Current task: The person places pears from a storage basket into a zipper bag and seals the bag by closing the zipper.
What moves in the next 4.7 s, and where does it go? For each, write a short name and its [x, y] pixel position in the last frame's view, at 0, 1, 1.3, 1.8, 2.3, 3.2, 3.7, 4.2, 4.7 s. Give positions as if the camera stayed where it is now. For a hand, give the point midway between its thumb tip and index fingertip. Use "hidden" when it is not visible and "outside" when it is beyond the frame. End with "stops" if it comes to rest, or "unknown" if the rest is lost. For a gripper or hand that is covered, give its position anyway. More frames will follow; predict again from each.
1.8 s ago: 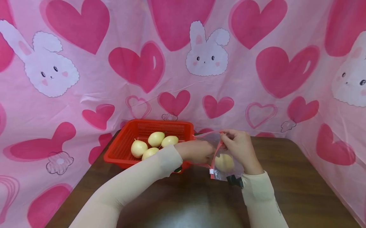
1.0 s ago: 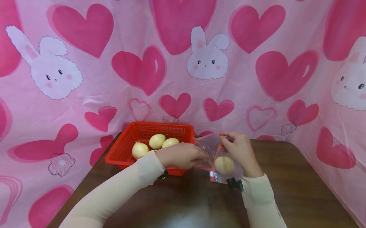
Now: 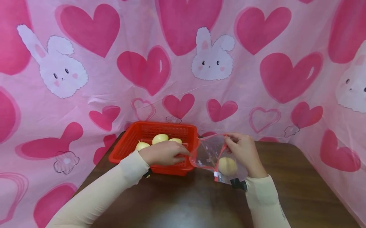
yellow pear: [155, 157] [155, 157] [155, 157] [155, 157] [157, 158] [158, 156] [158, 154] [160, 152] [162, 152]
left hand: [188, 162] [157, 148] [156, 149] [161, 157] [162, 160] [165, 156] [164, 155] stops

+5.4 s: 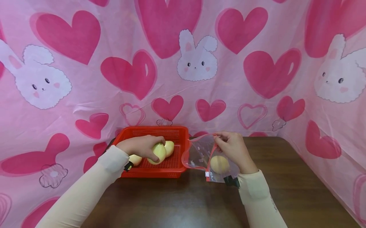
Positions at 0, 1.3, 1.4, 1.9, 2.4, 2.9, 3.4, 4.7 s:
yellow pear: [156, 154] [171, 147] [172, 148] [178, 148] [185, 149] [190, 152] [197, 154] [210, 155]
left hand: [161, 156] [174, 151] [175, 151] [181, 151] [188, 153] [193, 157] [200, 158] [212, 159]

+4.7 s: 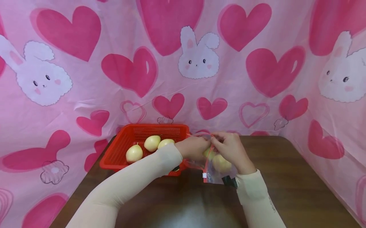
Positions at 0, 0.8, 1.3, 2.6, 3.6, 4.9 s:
yellow pear: [210, 154] [214, 157] [214, 158] [217, 170] [216, 166] [216, 166]
left hand: [213, 157] [209, 161] [207, 159] [212, 171] [206, 173] [203, 171]

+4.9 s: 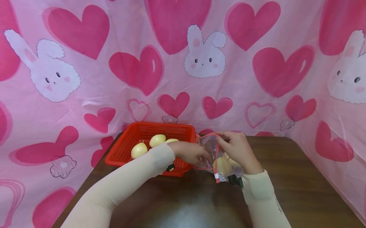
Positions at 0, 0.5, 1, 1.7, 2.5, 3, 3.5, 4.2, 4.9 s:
left hand: [207, 170] [203, 169] [192, 164] [182, 160] [166, 150] [158, 146] [154, 141] [149, 141] [145, 144]

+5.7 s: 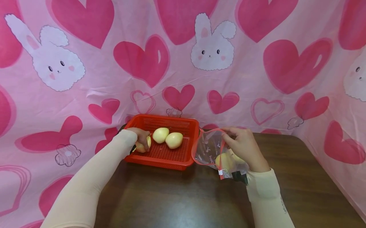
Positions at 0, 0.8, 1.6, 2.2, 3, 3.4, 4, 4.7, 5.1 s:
yellow pear: [143, 143] [144, 143] [146, 142] [147, 141] [149, 140] [150, 139] [150, 137] [152, 136] [153, 135]
left hand: [148, 141] [150, 142] [152, 144] [152, 142] [154, 141] [155, 140] [155, 138] [157, 137] [159, 136]

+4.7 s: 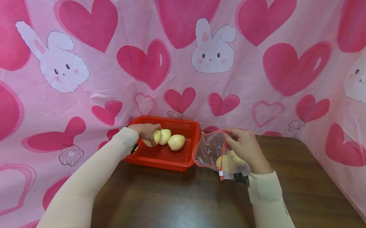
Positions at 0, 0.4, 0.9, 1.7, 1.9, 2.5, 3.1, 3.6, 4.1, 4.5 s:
yellow pear: [152, 137] [153, 136] [156, 136] [162, 139] [163, 140] [167, 142] [174, 144] [179, 146] [183, 146] [187, 147]
left hand: [158, 139] [160, 137] [162, 138] [166, 142] [167, 143] [171, 144] [175, 149] [182, 149] [186, 150] [190, 152]

